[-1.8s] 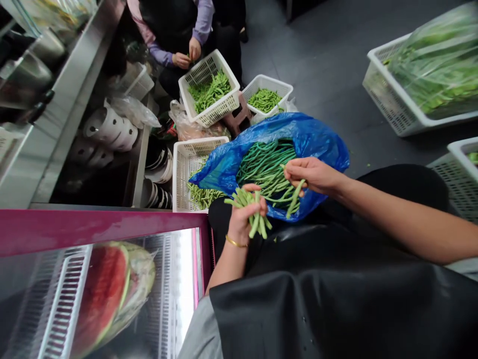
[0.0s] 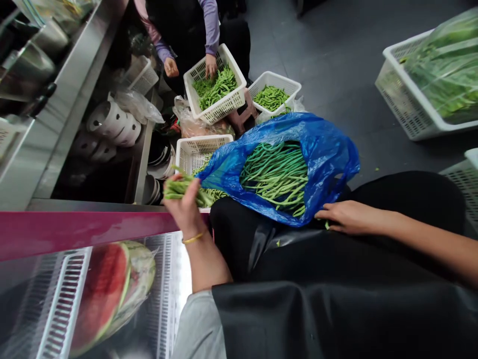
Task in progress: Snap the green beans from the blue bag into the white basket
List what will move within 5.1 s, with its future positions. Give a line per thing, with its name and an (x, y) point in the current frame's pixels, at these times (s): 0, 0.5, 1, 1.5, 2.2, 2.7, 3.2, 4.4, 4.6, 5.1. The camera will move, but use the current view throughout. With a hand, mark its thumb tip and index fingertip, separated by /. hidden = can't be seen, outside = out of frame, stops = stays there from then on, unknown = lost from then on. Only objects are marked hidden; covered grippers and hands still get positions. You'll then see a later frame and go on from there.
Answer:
blue plastic bag of long beans: (282, 165) (279, 165) (272, 154) stops
bunch of snapped green bean pieces: hidden hidden hidden hidden hidden hidden hidden hidden (256, 194) (265, 197)
long green bean: hidden hidden hidden (278, 181) (275, 180) (301, 183) (296, 196) (304, 217) hidden hidden
left hand: (199, 180)/(186, 175) (231, 161)/(218, 149) (197, 113)/(189, 106) (282, 177)/(283, 188) (287, 184)/(289, 184) (300, 203)/(301, 211) (294, 191)/(290, 196) (303, 216)/(304, 212) (260, 187)/(267, 191) (271, 178)/(279, 184)

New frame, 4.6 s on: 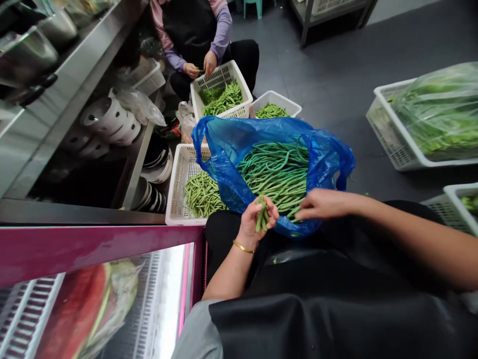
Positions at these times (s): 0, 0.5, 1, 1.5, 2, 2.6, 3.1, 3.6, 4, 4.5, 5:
bunch of snapped green bean pieces: (261, 212) (268, 215) (284, 217) (281, 232) (283, 243) (272, 218) (291, 229) (261, 222) (267, 214) (275, 220) (280, 224)
long green bean: hidden (281, 169) (290, 193) (303, 199) (310, 210) (313, 232) (300, 229) hidden hidden hidden hidden
long green bean: hidden hidden hidden hidden hidden hidden hidden hidden hidden (278, 195) (274, 207)
left hand: (267, 206)/(273, 210) (276, 196)/(282, 202) (301, 215)/(295, 211) (292, 220)/(295, 223) (302, 240)/(295, 242) (293, 225)/(284, 219) (307, 239)/(300, 233) (268, 220)/(271, 221) (279, 209)/(280, 209) (287, 209)/(282, 207) (286, 211)/(284, 209)
right hand: (297, 223)/(315, 224) (274, 187)/(281, 191) (305, 224)/(313, 230) (314, 224)/(307, 223) (309, 203)/(309, 207) (311, 250)/(315, 250) (306, 230)/(314, 232) (308, 245)/(313, 237) (279, 150)/(288, 158) (302, 217)/(289, 210) (310, 195)/(313, 208)

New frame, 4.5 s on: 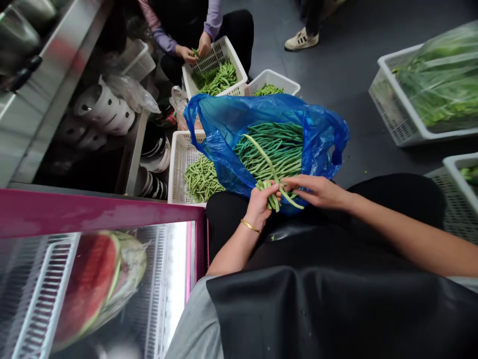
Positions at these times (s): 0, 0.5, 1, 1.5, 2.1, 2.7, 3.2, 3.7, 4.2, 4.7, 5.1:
bunch of snapped green bean pieces: (269, 195) (273, 198) (272, 198) (263, 191) (270, 202) (278, 201) (284, 204) (262, 191) (261, 187) (265, 197) (280, 208)
long green bean: (272, 172) (267, 183) (288, 181) (291, 180) (297, 180) (289, 198) hidden hidden hidden hidden hidden
long green bean: hidden hidden hidden hidden hidden hidden hidden hidden (272, 149) (269, 186) (291, 196)
left hand: (280, 184)/(276, 183) (278, 184)/(277, 184) (283, 199)/(283, 197) (266, 180)/(263, 180) (285, 197)/(280, 191) (293, 201)/(286, 193) (293, 215)/(294, 209) (274, 186)/(270, 183) (269, 179)/(269, 176) (278, 188)/(272, 183) (295, 204)/(289, 200)
right hand: (294, 191)/(282, 185) (302, 168)/(306, 182) (292, 177)/(290, 175) (284, 189)/(284, 193) (290, 197)/(289, 205) (285, 216)/(297, 224) (297, 210)/(309, 215) (293, 198)/(307, 205) (278, 157)/(280, 161) (293, 188)/(294, 191) (296, 188)/(291, 186)

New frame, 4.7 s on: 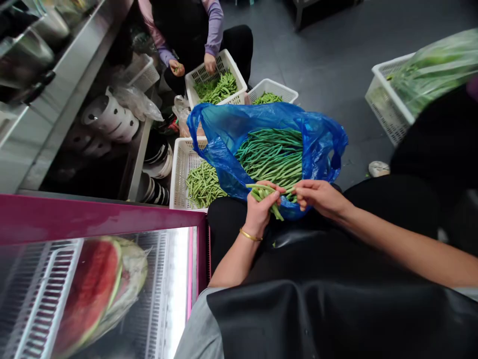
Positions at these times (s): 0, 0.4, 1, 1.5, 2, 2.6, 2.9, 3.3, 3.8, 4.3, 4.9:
bunch of snapped green bean pieces: (267, 200) (283, 212) (266, 203) (196, 165) hidden hidden hidden hidden hidden hidden hidden
bunch of snapped green bean pieces: hidden hidden hidden hidden hidden hidden hidden hidden (268, 184) (265, 189) (285, 195)
long green bean: (272, 189) (294, 199) hidden hidden hidden hidden hidden hidden hidden hidden hidden
long green bean: hidden hidden hidden hidden (271, 176) (300, 193) (295, 211) (298, 197) hidden hidden hidden
long green bean: hidden hidden hidden hidden hidden hidden hidden hidden hidden (270, 148) (296, 180)
left hand: (280, 191)/(275, 187) (298, 208)/(292, 204) (272, 197)/(269, 189) (214, 162)/(204, 159) (285, 174)/(287, 179) (308, 202)/(305, 211) (278, 181)/(279, 192) (300, 193)/(294, 203) (282, 181)/(284, 187) (266, 169)/(277, 177) (303, 191)/(298, 198)
right hand: (296, 191)/(296, 194) (299, 192)/(294, 190) (280, 178)/(273, 167) (252, 156)/(255, 158) (302, 192)/(299, 194) (326, 207)/(315, 201) (293, 208)/(292, 209) (298, 197)/(302, 198) (290, 185)/(307, 186) (268, 163)/(268, 165) (310, 219)/(319, 224)

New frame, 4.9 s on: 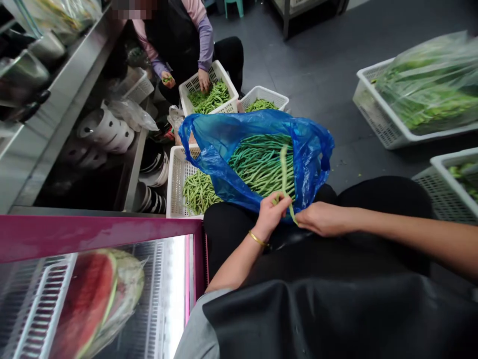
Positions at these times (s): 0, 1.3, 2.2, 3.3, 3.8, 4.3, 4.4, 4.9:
bunch of snapped green bean pieces: (275, 201) (273, 202) (269, 201) (261, 191) (257, 192) (275, 210) (276, 211) (268, 202)
long green bean: (285, 185) (302, 184) (283, 200) hidden hidden hidden hidden hidden
long green bean: hidden hidden hidden hidden (261, 165) (284, 176) (294, 183) (285, 190)
left hand: (291, 197)/(288, 203) (286, 199)/(288, 209) (273, 184)/(274, 194) (270, 188)/(274, 186) (263, 177)/(269, 182) (288, 203)/(290, 210) (290, 210)/(294, 214) (279, 198)/(278, 201)
right hand: (301, 223)/(310, 228) (310, 169)/(311, 171) (277, 215)/(281, 218) unknown

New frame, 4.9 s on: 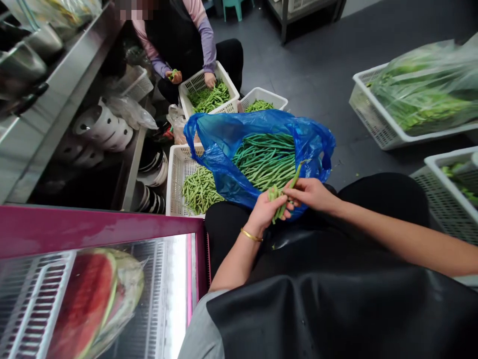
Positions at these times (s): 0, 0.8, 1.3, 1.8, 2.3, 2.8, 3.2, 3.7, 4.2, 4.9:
bunch of snapped green bean pieces: (275, 197) (283, 209) (269, 192) (261, 186) (268, 187) (266, 201) (279, 199) (277, 198) (287, 210) (275, 201)
long green bean: hidden hidden hidden hidden (273, 174) (306, 181) (293, 189) (290, 191) hidden hidden
left hand: (286, 193)/(284, 197) (301, 215)/(290, 217) (274, 187)/(276, 187) (269, 177)/(273, 182) (283, 182)/(284, 183) (274, 191)/(274, 195) (297, 205)/(286, 203) (293, 198)/(290, 188) (300, 224)/(296, 219) (279, 196)/(286, 199)
right hand: (286, 193)/(289, 195) (300, 209)/(307, 214) (294, 179)/(301, 177) (250, 144)/(247, 144) (310, 220)/(315, 224) (295, 181)/(293, 185) (288, 197)/(300, 203) (284, 206)/(289, 214) (306, 217)/(318, 222) (284, 170)/(286, 173)

